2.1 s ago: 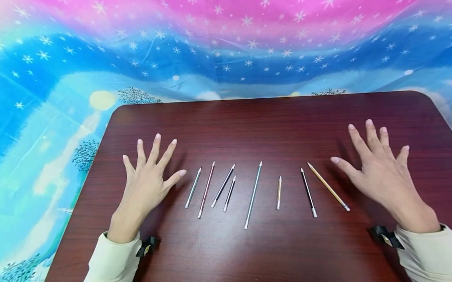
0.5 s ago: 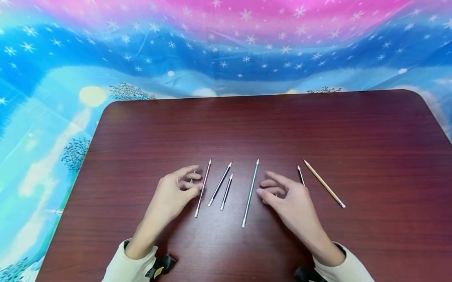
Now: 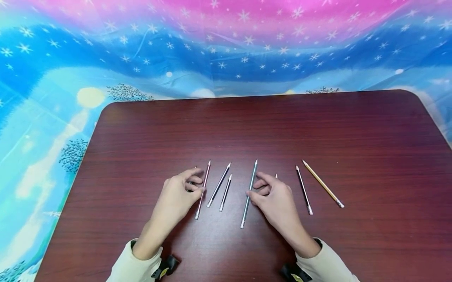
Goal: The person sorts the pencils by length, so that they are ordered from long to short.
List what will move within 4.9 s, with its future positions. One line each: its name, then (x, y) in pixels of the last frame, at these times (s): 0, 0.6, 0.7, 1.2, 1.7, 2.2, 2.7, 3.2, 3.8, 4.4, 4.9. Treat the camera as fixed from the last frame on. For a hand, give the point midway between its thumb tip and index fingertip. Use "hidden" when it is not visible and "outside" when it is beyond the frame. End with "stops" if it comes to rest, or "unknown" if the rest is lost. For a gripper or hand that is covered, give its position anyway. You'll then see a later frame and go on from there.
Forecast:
long teal pencil: (249, 193) (250, 193) (251, 193) (250, 194) (251, 194) (250, 194) (248, 189) (239, 182) (229, 167) (211, 139) (204, 128)
pink pencil: (203, 190) (206, 189) (205, 189) (206, 188) (206, 187) (207, 187) (207, 185) (203, 178) (195, 168) (189, 164) (187, 163)
left hand: (204, 180) (209, 184) (209, 184) (209, 184) (208, 183) (209, 184) (209, 183) (204, 176) (197, 165) (192, 161) (189, 159)
right hand: (253, 183) (253, 182) (254, 182) (252, 185) (252, 187) (251, 188) (250, 185) (242, 177) (231, 162) (212, 131) (205, 120)

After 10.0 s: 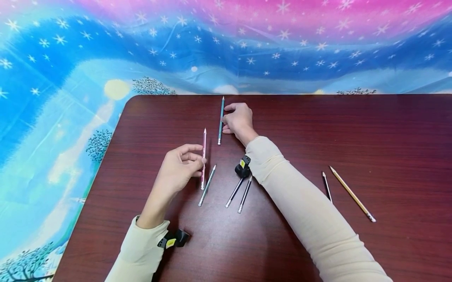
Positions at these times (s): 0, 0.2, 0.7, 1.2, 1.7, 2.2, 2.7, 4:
pink pencil: (204, 159) (203, 159) (207, 149) (218, 131) (227, 123) (232, 122) (232, 123) (228, 124)
left hand: (205, 156) (205, 155) (207, 146) (220, 126) (229, 120) (236, 119) (234, 121) (230, 119)
right hand: (224, 113) (224, 113) (225, 113) (228, 115) (246, 120) (255, 123) (258, 125) (259, 127)

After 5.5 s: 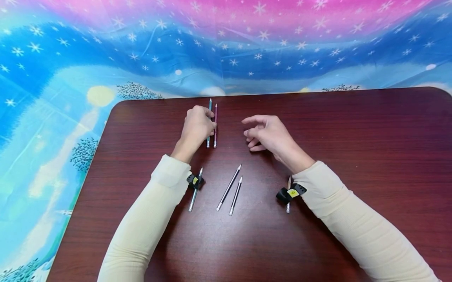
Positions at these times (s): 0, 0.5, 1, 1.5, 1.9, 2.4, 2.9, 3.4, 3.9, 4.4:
left hand: (217, 120) (217, 119) (218, 130) (216, 155) (216, 173) (226, 188) (231, 191) stops
right hand: (246, 127) (247, 127) (263, 130) (300, 146) (319, 165) (339, 176) (346, 182) (344, 187) stops

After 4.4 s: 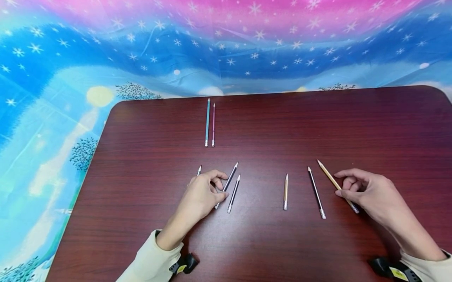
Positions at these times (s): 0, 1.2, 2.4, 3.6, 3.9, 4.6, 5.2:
long yellow pencil: (338, 186) (329, 180) (254, 137) (223, 124) (222, 124) (220, 126) (218, 126)
dark blue pencil: (227, 186) (222, 177) (212, 163) (205, 159) stops
left hand: (229, 188) (223, 181) (214, 166) (207, 160) stops
right hand: (339, 185) (331, 176) (256, 136) (226, 121) (226, 121) (222, 122) (221, 121)

